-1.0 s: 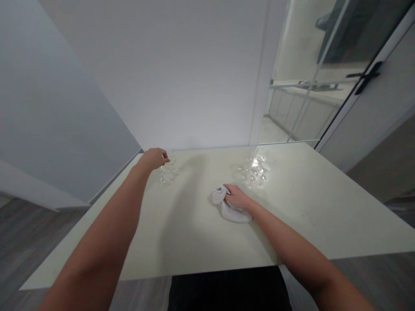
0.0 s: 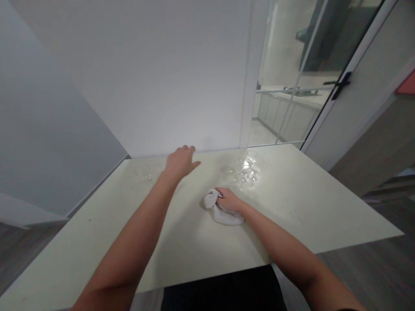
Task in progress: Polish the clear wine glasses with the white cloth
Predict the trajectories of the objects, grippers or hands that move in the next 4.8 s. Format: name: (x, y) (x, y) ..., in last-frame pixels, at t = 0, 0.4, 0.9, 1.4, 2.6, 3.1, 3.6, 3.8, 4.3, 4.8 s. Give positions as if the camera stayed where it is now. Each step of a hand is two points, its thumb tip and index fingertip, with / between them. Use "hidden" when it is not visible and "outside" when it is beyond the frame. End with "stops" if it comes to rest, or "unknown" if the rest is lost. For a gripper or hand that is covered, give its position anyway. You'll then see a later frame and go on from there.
white cloth: (220, 210) (228, 218) (226, 217) (222, 213) stops
clear wine glass: (244, 175) (243, 176) (242, 176) (193, 179) (154, 186) (147, 189) (138, 191) (136, 192) (140, 192) (135, 192)
left hand: (201, 164)/(195, 153) (256, 172)/(254, 164) (244, 172)/(242, 169) (191, 176)/(189, 174) (157, 180)/(155, 170) (146, 183)/(147, 181) (147, 176)/(139, 184) (146, 176)/(137, 186) (151, 175)/(144, 185) (158, 183)/(143, 187)

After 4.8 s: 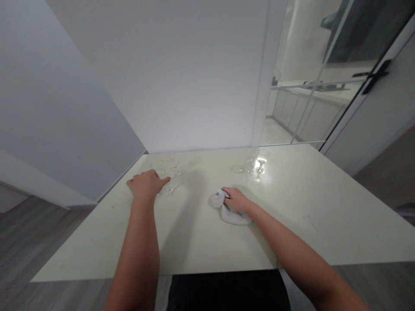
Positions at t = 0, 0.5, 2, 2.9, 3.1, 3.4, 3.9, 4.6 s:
white cloth: (229, 211) (232, 215) (232, 212) (231, 212) (232, 199) (238, 191) (239, 181) (236, 179)
clear wine glass: (261, 163) (261, 163) (174, 197) (161, 196) stops
left hand: (170, 178)/(157, 181) (241, 168)/(235, 154) (178, 188)/(173, 187) (177, 184)/(168, 174) (216, 187)/(211, 181) (233, 194)/(229, 186) (230, 185)/(228, 186) (236, 190)/(235, 189)
right hand: (223, 199)/(222, 199) (223, 199)/(218, 197) (225, 199)/(223, 200) (224, 199)/(222, 200) (230, 185)/(224, 189) (239, 174)/(227, 180) (250, 171)/(234, 171) (237, 180)/(236, 181)

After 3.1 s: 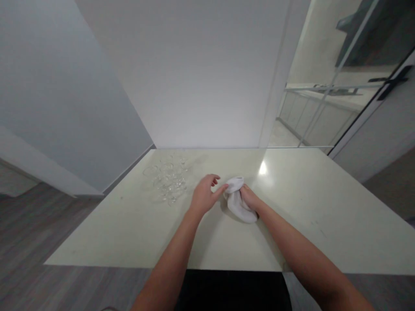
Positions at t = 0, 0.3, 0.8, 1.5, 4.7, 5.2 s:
white cloth: (238, 200) (245, 192) (246, 182) (244, 180) (242, 192) (244, 193)
left hand: (224, 187)/(219, 181) (240, 195)/(236, 186) (237, 186)/(234, 187) (243, 192)/(242, 190) unknown
right hand: (237, 186)/(231, 190) (247, 176)/(233, 181) (258, 173)/(242, 172) (245, 181)/(243, 182) (233, 185)/(228, 186) (240, 182)/(233, 186)

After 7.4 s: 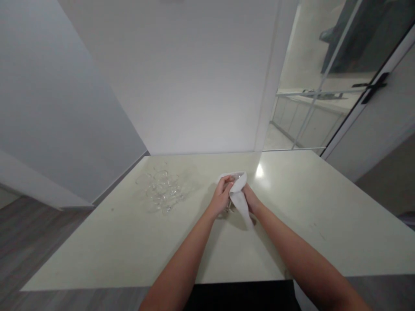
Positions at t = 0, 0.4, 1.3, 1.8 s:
left hand: (232, 183)/(233, 178) (239, 192)/(237, 176) (232, 197)/(234, 191) (231, 184)/(234, 195)
right hand: (238, 182)/(232, 180) (240, 182)/(237, 181) (237, 191)/(240, 180) (239, 187)/(240, 179)

